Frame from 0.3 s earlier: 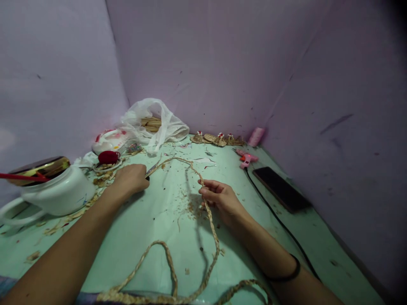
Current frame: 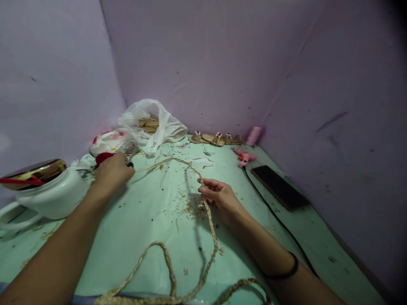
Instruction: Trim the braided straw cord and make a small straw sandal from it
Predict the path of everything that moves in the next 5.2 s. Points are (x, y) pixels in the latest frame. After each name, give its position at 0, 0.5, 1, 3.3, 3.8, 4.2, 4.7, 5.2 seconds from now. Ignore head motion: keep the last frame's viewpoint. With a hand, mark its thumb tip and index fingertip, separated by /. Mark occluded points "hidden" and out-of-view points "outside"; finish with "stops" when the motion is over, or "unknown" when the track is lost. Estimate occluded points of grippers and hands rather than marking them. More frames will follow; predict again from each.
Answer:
braided straw cord: (215, 239) (220, 234) (229, 231) (229, 235) (227, 237) (226, 239) (229, 238) (231, 240)
black-handled scissors: (129, 162) (152, 165) (188, 187) (147, 176) (144, 178) (140, 180) stops
left hand: (130, 171)/(127, 164) (155, 154)/(159, 157) (180, 197)/(190, 183) (143, 177)/(138, 182) (190, 162)/(185, 166) unknown
right hand: (198, 190)/(198, 182) (204, 181)/(202, 181) (204, 181)/(206, 179) (200, 188)/(200, 179) (195, 193)/(194, 184) (190, 199)/(193, 197) (195, 184)/(193, 188) (196, 186)/(196, 184)

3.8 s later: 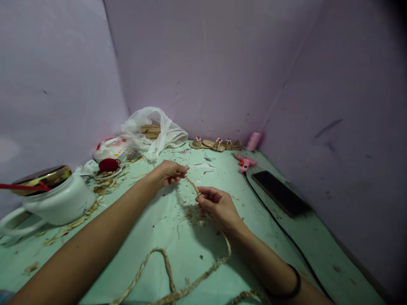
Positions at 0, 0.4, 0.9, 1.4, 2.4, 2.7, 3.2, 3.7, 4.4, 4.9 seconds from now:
braided straw cord: (228, 244) (227, 246) (230, 245) (231, 247) (217, 231) (217, 231) (217, 231) (217, 230) (232, 258) (233, 257)
black-handled scissors: (146, 184) (143, 187) (143, 187) (143, 187) (150, 187) (150, 183) (144, 179) (158, 173) (185, 193) (185, 192)
right hand: (195, 200)/(195, 191) (191, 205)/(194, 203) (195, 190)/(194, 194) (196, 192)/(196, 190) (201, 194)/(199, 193) (200, 196)/(197, 193) (200, 195)/(199, 192) (201, 194)/(200, 190) (206, 190)/(206, 185) (205, 190)/(205, 186)

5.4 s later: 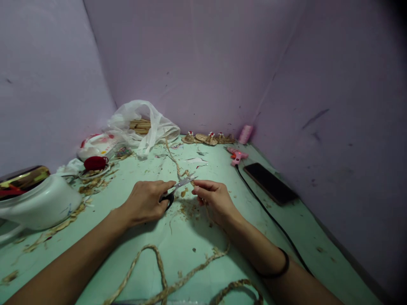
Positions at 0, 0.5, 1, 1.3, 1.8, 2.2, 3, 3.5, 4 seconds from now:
braided straw cord: (225, 252) (226, 253) (225, 252) (224, 252) (224, 253) (223, 251) (219, 257) (222, 275) (230, 264)
black-handled scissors: (173, 189) (172, 190) (172, 187) (170, 186) (169, 187) (167, 185) (159, 176) (164, 176) (172, 189)
left hand: (165, 199)/(178, 186) (161, 200)/(178, 187) (160, 196)/(176, 184) (158, 196)/(172, 180) (155, 197)/(173, 184) (155, 193)/(173, 183) (171, 178)/(169, 175) (185, 182)/(175, 173) (168, 198)/(177, 184)
right hand: (192, 189)/(191, 184) (195, 189)/(192, 185) (195, 187)/(193, 182) (195, 188)/(191, 181) (193, 189)/(190, 184) (194, 189)/(191, 182) (189, 195)/(188, 191) (181, 202)/(179, 199) (193, 188)/(193, 185)

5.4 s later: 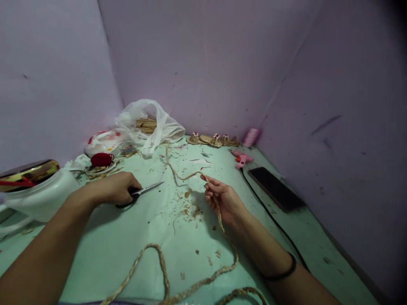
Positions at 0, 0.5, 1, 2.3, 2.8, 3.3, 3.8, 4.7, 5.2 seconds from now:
braided straw cord: (222, 227) (219, 228) (218, 233) (224, 258) (226, 260) (228, 259) (229, 258) (232, 257) (233, 257)
black-handled scissors: (139, 192) (118, 190) (118, 190) (118, 190) (118, 190) (118, 190) (134, 173) (181, 185) (180, 184)
right hand: (206, 186)/(203, 177) (202, 186)/(200, 177) (193, 194)/(188, 188) (187, 199)/(188, 200) (195, 193)/(190, 187) (200, 187)/(197, 186) (203, 184)/(201, 181) (205, 186)/(205, 181) (205, 185)/(205, 181)

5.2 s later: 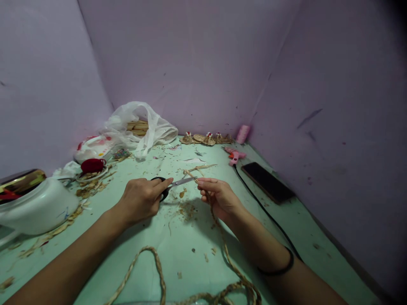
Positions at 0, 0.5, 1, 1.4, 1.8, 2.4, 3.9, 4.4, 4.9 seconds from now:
braided straw cord: (227, 252) (226, 252) (225, 252) (218, 252) (222, 261) (195, 214) (224, 229) stops
black-handled scissors: (172, 185) (171, 184) (158, 175) (133, 188) (133, 188) (133, 188) (175, 190) stops
left hand: (158, 192)/(172, 181) (159, 194)/(172, 179) (151, 185)/(158, 177) (162, 180)/(161, 187) (187, 180)/(185, 187) (187, 183)/(190, 189) (167, 199)/(176, 186) stops
right hand: (198, 184)/(197, 180) (197, 183)/(198, 180) (199, 184)/(197, 178) (191, 190)/(187, 181) (179, 203)/(179, 200) (186, 190)/(187, 185) (196, 183)/(200, 179) (198, 181)/(201, 178) (197, 184)/(200, 180)

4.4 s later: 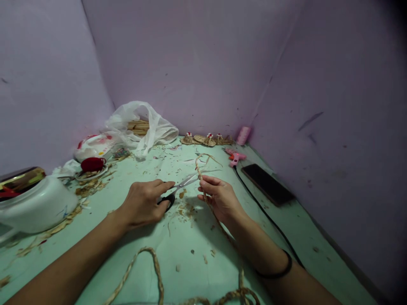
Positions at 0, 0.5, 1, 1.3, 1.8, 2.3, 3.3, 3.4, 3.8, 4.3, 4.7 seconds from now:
braided straw cord: (225, 233) (223, 233) (224, 231) (225, 230) (225, 231) (225, 231) (244, 277) stops
black-handled scissors: (175, 190) (175, 191) (173, 190) (173, 190) (174, 189) (173, 189) (171, 184) (171, 184) (167, 179) (171, 183) (170, 183)
left hand: (166, 198)/(175, 184) (165, 198)/(175, 185) (163, 197)/(175, 186) (163, 198)/(176, 187) (162, 198)/(176, 184) (161, 197)/(175, 185) (159, 194)/(172, 180) (159, 194)/(172, 179) (158, 190)/(170, 176) stops

